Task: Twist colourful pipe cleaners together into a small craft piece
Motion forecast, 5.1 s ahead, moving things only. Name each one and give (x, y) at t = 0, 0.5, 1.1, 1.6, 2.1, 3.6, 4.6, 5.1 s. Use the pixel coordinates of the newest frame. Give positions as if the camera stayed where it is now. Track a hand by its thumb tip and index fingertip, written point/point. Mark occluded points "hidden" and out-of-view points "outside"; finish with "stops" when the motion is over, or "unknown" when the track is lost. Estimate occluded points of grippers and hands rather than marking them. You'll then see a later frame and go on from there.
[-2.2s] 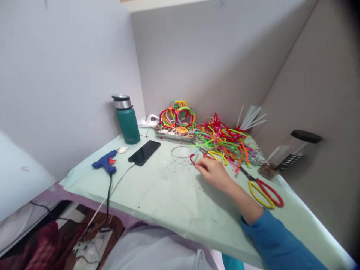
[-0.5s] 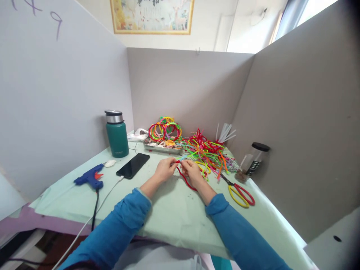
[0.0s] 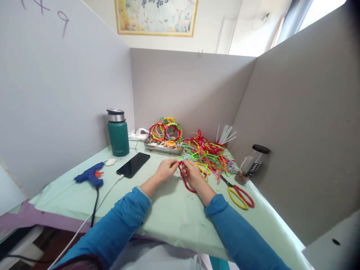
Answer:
red pipe cleaner: (183, 178) (184, 180) (183, 178) (183, 179) (183, 178) (182, 177) (176, 164) (177, 172)
thin metal headband with light blue wrap: hidden hidden (177, 154) hidden hidden hidden (168, 162) (168, 162)
left hand: (179, 164)/(180, 168) (179, 164)/(178, 168) (178, 165)/(179, 165) (177, 165)/(176, 166) (178, 164)/(178, 164) (177, 165)/(178, 164) (216, 186)/(222, 180) unknown
right hand: (183, 160)/(184, 165) (182, 161)/(183, 166) (181, 163)/(182, 166) (180, 163)/(182, 167) (181, 162)/(182, 166) (179, 164)/(181, 169) (178, 169)/(175, 170) (176, 171)/(174, 171)

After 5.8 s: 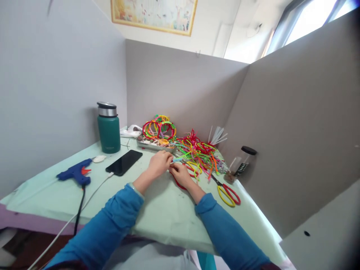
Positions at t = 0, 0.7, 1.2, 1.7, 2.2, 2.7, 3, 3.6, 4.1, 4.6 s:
red pipe cleaner: (177, 181) (176, 176) (176, 175) (173, 164) (177, 172) (171, 164) (176, 158) (185, 156) (180, 154) (182, 156)
thin metal headband with light blue wrap: hidden hidden hidden hidden hidden (166, 164) (169, 164) (172, 175) (168, 170) (173, 173)
left hand: (172, 157)/(171, 159) (171, 160)/(173, 159) (172, 158)/(173, 160) (171, 156)/(171, 156) (172, 155)/(171, 158) (167, 151)/(168, 153) (167, 152)/(168, 153) (176, 164)/(175, 166) (169, 158)/(168, 161) (174, 164)/(172, 166)
right hand: (170, 168)/(167, 170) (173, 165)/(171, 168) (173, 164)/(170, 167) (172, 165)/(171, 165) (175, 162)/(172, 164) (174, 166)/(173, 168) (180, 162)/(178, 165) (192, 156)/(189, 156) (186, 156)/(187, 152) (182, 158)/(180, 163)

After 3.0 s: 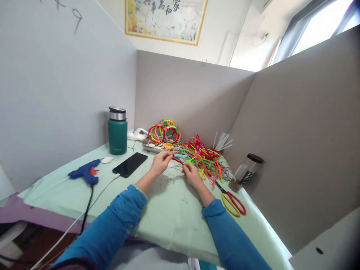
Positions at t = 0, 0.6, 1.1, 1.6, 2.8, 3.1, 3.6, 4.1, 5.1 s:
red pipe cleaner: (180, 162) (190, 161) (185, 159) (187, 161) (187, 167) (189, 166) (190, 161) (187, 174) (187, 186)
thin metal headband with light blue wrap: (173, 168) (176, 179) (172, 174) (177, 177) (163, 162) (163, 161) (163, 160) (171, 155) hidden
left hand: (172, 156)/(173, 157) (180, 169)/(179, 170) (173, 162)/(172, 165) (178, 168)/(176, 171) (176, 172)/(177, 171) (175, 172)/(176, 171) (174, 167)/(175, 169) (175, 165)/(176, 168) (177, 166)/(176, 171)
right hand: (184, 166)/(182, 170) (196, 161)/(194, 161) (191, 160)/(191, 157) (186, 163)/(184, 167) (178, 168)/(176, 168) (178, 169)/(175, 169) (178, 168)/(176, 168) (178, 171)/(175, 169) (179, 168)/(177, 166)

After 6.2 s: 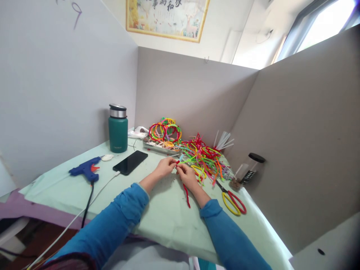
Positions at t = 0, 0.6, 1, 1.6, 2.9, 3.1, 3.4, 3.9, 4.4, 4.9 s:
red pipe cleaner: (185, 187) (186, 186) (185, 185) (184, 180) (178, 182) (179, 180) (181, 180) (184, 178) (181, 165) (187, 174)
thin metal headband with light blue wrap: (174, 156) (175, 155) hidden hidden hidden hidden hidden hidden hidden (178, 179)
right hand: (178, 168)/(177, 171) (180, 166)/(178, 169) (180, 166)/(178, 170) (179, 166)/(178, 168) (176, 173)/(175, 176) (177, 172)/(175, 174) (178, 170)/(177, 171) (178, 168)/(178, 170) (181, 164)/(182, 168) (187, 164)/(189, 166)

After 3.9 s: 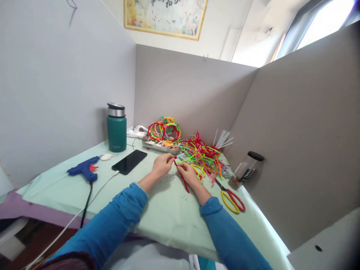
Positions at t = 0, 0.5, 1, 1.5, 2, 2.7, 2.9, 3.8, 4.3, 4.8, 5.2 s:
red pipe cleaner: (183, 177) (180, 164) (187, 173) (189, 173) (187, 164) (183, 158) stops
thin metal headband with light blue wrap: hidden hidden (177, 178) (178, 177) (178, 177) (165, 162) (162, 158) (166, 153) (163, 152) (159, 153) (159, 152)
left hand: (173, 159)/(174, 160) (174, 158)/(175, 159) (178, 164)/(177, 166) (178, 165)/(178, 168) (178, 170)/(177, 173) (174, 166)/(173, 167) (175, 166)/(173, 168) (179, 169)/(178, 171) (178, 170)/(180, 173) (181, 168)/(179, 172) (182, 167)/(177, 171)
right hand: (178, 167)/(177, 169) (180, 163)/(181, 167) (186, 163)/(188, 165) (192, 158)/(194, 164) (191, 158)/(192, 161) (177, 165)/(176, 171) (178, 163)/(177, 170) (180, 164)/(183, 167) (179, 165)/(183, 169) (178, 164)/(180, 168) (178, 164)/(179, 167)

